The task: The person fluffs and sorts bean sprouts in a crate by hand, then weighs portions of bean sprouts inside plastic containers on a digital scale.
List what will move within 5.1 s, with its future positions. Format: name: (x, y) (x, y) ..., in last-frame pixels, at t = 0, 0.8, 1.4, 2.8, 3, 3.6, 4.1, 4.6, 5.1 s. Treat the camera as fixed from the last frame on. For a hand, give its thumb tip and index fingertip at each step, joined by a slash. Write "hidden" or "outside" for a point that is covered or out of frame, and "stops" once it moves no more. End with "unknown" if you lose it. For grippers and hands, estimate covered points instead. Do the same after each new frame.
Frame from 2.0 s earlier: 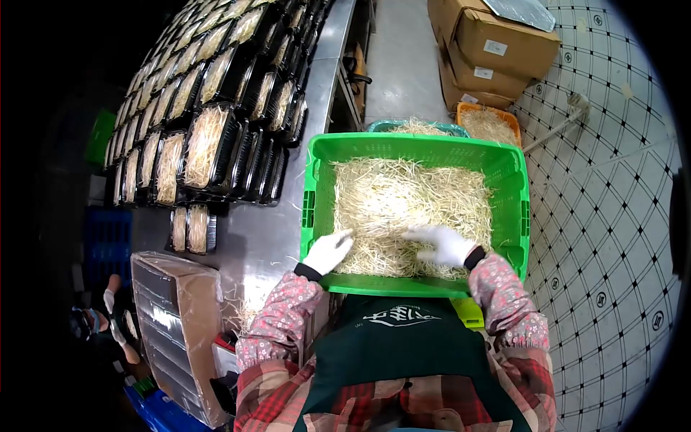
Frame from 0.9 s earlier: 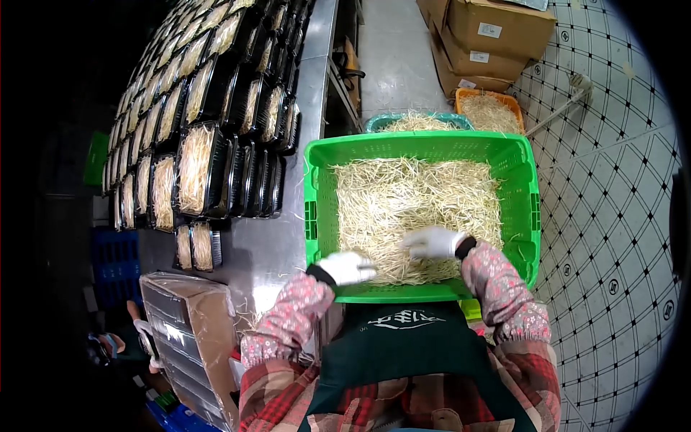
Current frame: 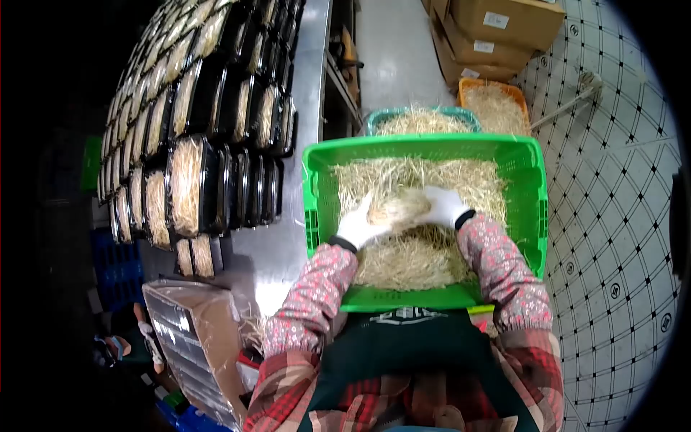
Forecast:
black plastic tray: hidden hidden hidden hidden hidden (242, 411) (256, 410) (241, 382) (242, 396)
handful of bean sprouts: hidden hidden hidden hidden (381, 232) (389, 210) (393, 212) (361, 243) (243, 381)
left hand: (390, 234)/(366, 195) (377, 253)/(382, 229) (384, 227)/(378, 177) (367, 225)/(357, 220) (371, 235)/(373, 229) (233, 356)/(222, 352) (263, 427)/outside (238, 393)/(231, 393) (251, 387)/(232, 388)
right hand: (416, 226)/(411, 189) (411, 198)/(409, 173) (416, 230)/(404, 173) (392, 180)/(411, 157) (387, 261)/(384, 206) (398, 229)/(388, 183) (404, 229)/(396, 199) (370, 264)/(354, 233) (250, 381)/(237, 375)

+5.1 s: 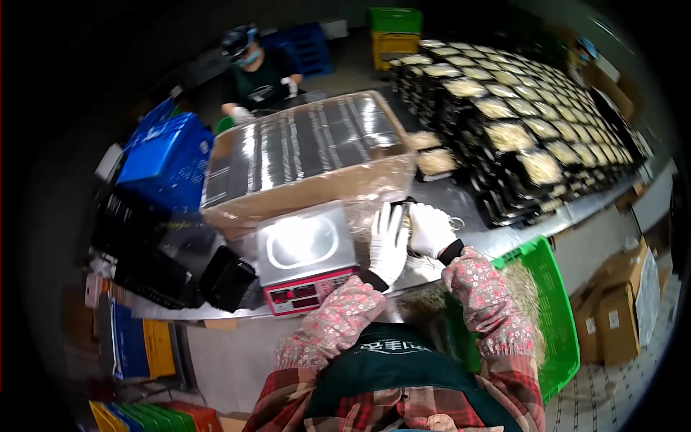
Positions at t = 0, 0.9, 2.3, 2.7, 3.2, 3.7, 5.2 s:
black plastic tray: (404, 222) (319, 230) stops
handful of bean sprouts: (408, 221) (322, 229) stops
left hand: (404, 231)/(400, 207) (261, 220)/(255, 206) (328, 236)/(312, 205) (329, 236)/(321, 218) (330, 236)/(316, 211) (282, 236)/(274, 224) (396, 246)/(399, 235)
right hand: (410, 229)/(414, 214) (375, 203)/(368, 174) (321, 216)/(318, 204) (320, 220)/(319, 213) (382, 259)/(392, 216) (376, 222)/(375, 212) (417, 228)/(415, 224)

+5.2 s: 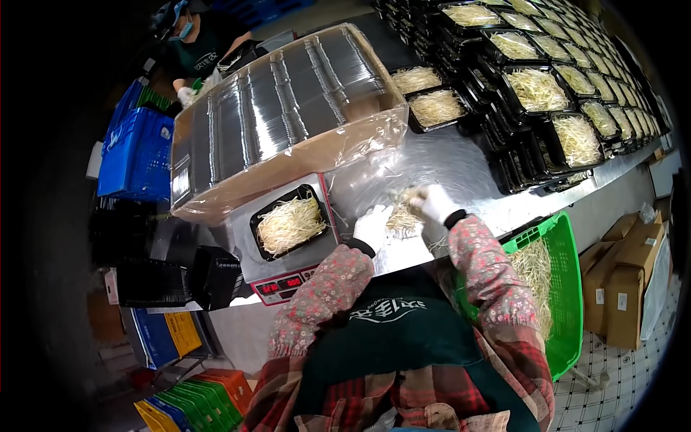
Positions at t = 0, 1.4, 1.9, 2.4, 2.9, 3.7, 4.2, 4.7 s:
clear plastic lid: hidden hidden hidden hidden hidden (359, 98) (219, 139) (281, 230)
left hand: (386, 224)/(389, 210) (234, 266)/(223, 250) (294, 238)/(279, 213) (284, 232)/(269, 210) (297, 232)/(280, 207) (250, 258)/(238, 241) (180, 248)/(220, 222) (278, 259)/(266, 236)
right hand: (411, 201)/(410, 194) (287, 227)/(269, 210) (301, 225)/(297, 210) (328, 197)/(320, 176) (317, 135)/(311, 110) (364, 93)/(367, 89) (248, 127)/(234, 124) (321, 205)/(314, 183)

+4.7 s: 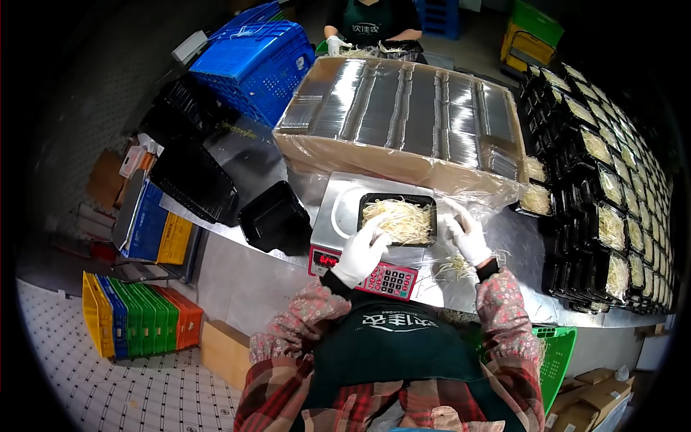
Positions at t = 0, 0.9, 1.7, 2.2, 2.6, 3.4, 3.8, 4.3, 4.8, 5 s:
black plastic tray: (397, 220) (397, 220) (394, 214) (454, 258) (530, 236) stops
black plastic tray: (274, 217) (274, 217) (274, 217) (274, 217) (274, 217) (268, 213) (246, 192) (485, 250) stops
clear plastic lid: (398, 219) (397, 219) (394, 213) (454, 257) (531, 235) (535, 230) stops
handful of bean sprouts: (398, 220) (398, 222) (391, 218) (456, 259) (532, 236) (535, 231) stops
left hand: (387, 243)/(387, 216) (365, 228)/(364, 230) (395, 239)/(404, 239) (413, 258)/(415, 268) (440, 256)/(442, 262) (279, 228)/(273, 222) (264, 202)/(258, 212) (471, 266)/(475, 265) (499, 375)/(521, 370) (479, 375)/(509, 376)
right hand: (445, 221)/(446, 200) (430, 230)/(436, 231) (363, 199)/(382, 177) (475, 249)/(469, 247) (540, 245)/(543, 250) (539, 246)/(542, 252) (523, 269)/(526, 267) (469, 353)/(474, 342) (478, 410)/(503, 407) (473, 398)/(507, 384)

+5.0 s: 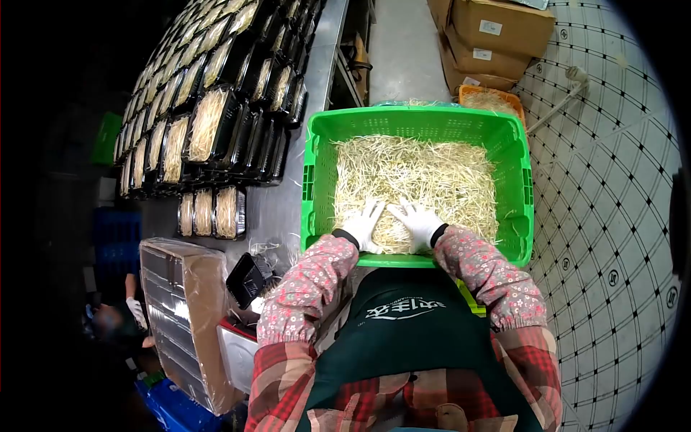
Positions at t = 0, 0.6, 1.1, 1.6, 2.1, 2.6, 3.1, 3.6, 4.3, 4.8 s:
handful of bean sprouts: hidden hidden hidden hidden hidden hidden hidden (389, 192) (397, 192) (402, 185)
left hand: (378, 252)/(382, 202) (366, 194)/(369, 166) (366, 162)/(355, 145) (368, 239)/(367, 193) (364, 230)/(374, 206) (391, 205)/(386, 163) (388, 208)/(390, 190) (373, 202)/(370, 196) (228, 292)/(219, 299) (252, 295)/(247, 296)
right hand: (413, 250)/(391, 205) (405, 185)/(403, 149) (381, 162)/(384, 138) (410, 231)/(389, 194) (399, 167)/(398, 149) (418, 195)/(413, 167) (423, 155)/(422, 155) (387, 208)/(399, 175) (402, 210)/(402, 166) (411, 202)/(407, 157)

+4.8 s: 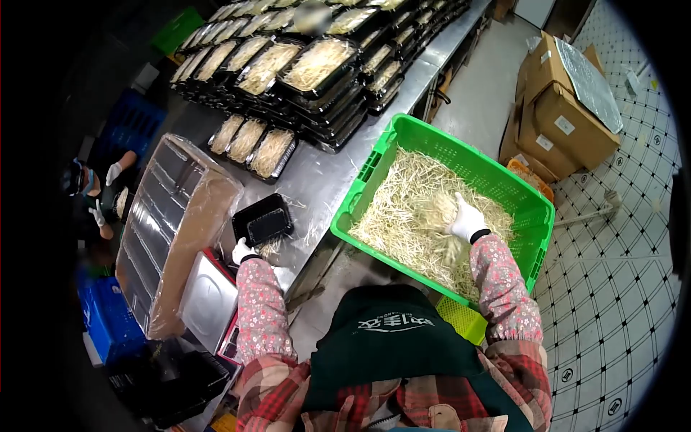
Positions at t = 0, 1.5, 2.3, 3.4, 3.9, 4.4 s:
black plastic tray: (262, 220) (193, 294) stops
handful of bean sprouts: (443, 212) (202, 282) stops
left hand: (247, 240)/(242, 240) (196, 299)/(182, 288) (153, 326)/(147, 317) (194, 298)/(185, 288) (179, 312)/(170, 305) (190, 300)/(182, 290)
right hand: (446, 229)/(460, 191) (207, 285)/(189, 271) (230, 218)/(232, 214) (203, 271)/(208, 268) (226, 247)/(223, 236) (195, 280)/(193, 279)

